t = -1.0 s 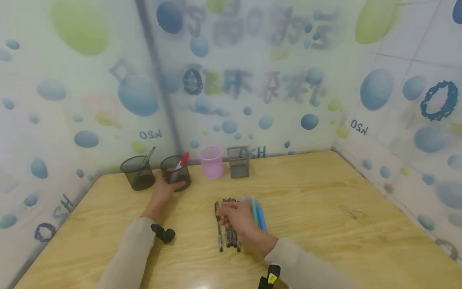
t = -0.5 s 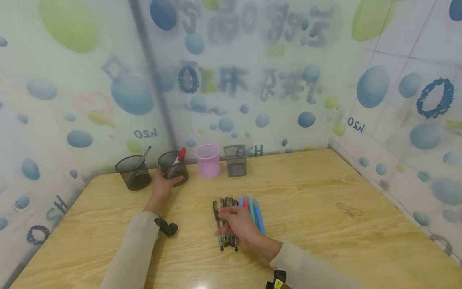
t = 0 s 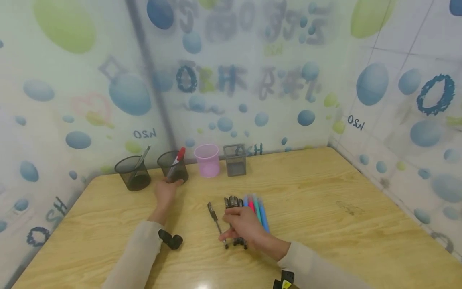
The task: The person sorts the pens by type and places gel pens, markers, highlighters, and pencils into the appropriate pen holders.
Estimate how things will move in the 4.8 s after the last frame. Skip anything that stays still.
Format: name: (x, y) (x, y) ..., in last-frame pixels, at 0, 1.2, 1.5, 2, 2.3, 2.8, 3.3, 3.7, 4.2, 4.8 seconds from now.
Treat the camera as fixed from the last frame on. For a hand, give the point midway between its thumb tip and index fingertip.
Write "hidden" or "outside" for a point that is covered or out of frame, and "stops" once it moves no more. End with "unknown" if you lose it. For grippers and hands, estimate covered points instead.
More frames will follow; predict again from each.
pink pen holder: (207, 161) (207, 161) (208, 162) (204, 172) (202, 176) stops
black gel pen: (217, 224) (214, 220) (214, 218) (214, 218) (213, 218) (213, 217) (219, 206) (223, 179) (217, 159) (212, 162)
left hand: (173, 181) (202, 161) (202, 163) (198, 174) (196, 178) stops
right hand: (220, 213) (209, 215) (211, 215) (211, 215) (210, 216) (209, 222) (209, 198) (218, 168) (217, 151) (212, 156)

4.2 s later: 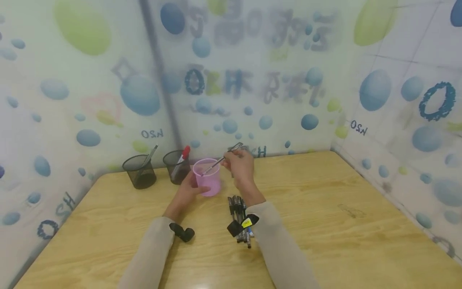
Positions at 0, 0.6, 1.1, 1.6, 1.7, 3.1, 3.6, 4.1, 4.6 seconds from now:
black gel pen: (222, 159) (217, 163) (215, 167) stops
black gel pen: (232, 210) (232, 210) (232, 210) (232, 210) (232, 210) (232, 210) (232, 210) (232, 210) (232, 221)
right hand: (223, 152) (218, 156) (216, 159) (215, 160) (215, 160) (220, 160) (220, 171) (224, 188) (229, 197)

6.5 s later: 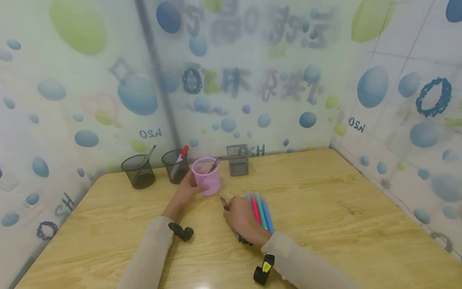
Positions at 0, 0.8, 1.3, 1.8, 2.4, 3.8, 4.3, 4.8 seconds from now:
black gel pen: (230, 215) (228, 185) (226, 165) (224, 158) (218, 161) (213, 166) stops
right hand: (224, 213) (225, 172) (229, 154) (226, 152) (219, 157) (215, 162) (216, 164) (218, 171)

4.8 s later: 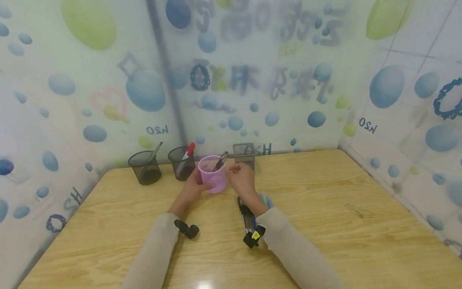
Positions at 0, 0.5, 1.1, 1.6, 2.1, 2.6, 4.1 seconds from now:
black gel pen: (243, 215) (243, 215) (245, 222) (240, 222) (239, 222) (238, 223) (236, 183)
right hand: (225, 170) (231, 189) (236, 203) (233, 207) (230, 206) (228, 210) (232, 170)

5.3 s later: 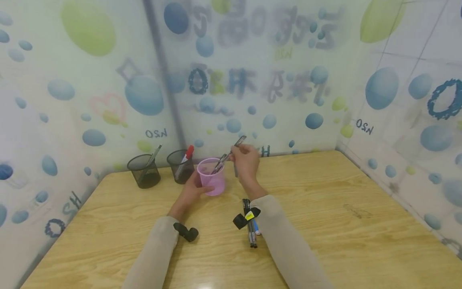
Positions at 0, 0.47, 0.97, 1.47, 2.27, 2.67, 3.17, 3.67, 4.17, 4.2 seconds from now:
black gel pen: (229, 156) (224, 161) (222, 163) (219, 166) stops
right hand: (230, 146) (225, 155) (222, 159) (219, 163) (220, 162) (222, 163) (229, 172) (236, 187) (240, 199) (241, 200)

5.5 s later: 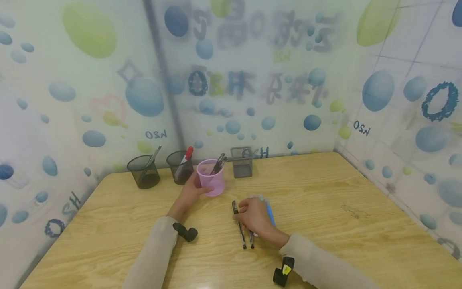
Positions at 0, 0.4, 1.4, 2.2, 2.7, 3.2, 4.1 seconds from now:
black gel pen: (240, 225) (238, 225) (240, 198) (238, 160) (232, 155) (226, 158) (219, 164)
right hand: (232, 210) (230, 213) (234, 187) (237, 151) (234, 146) (227, 154) (219, 166)

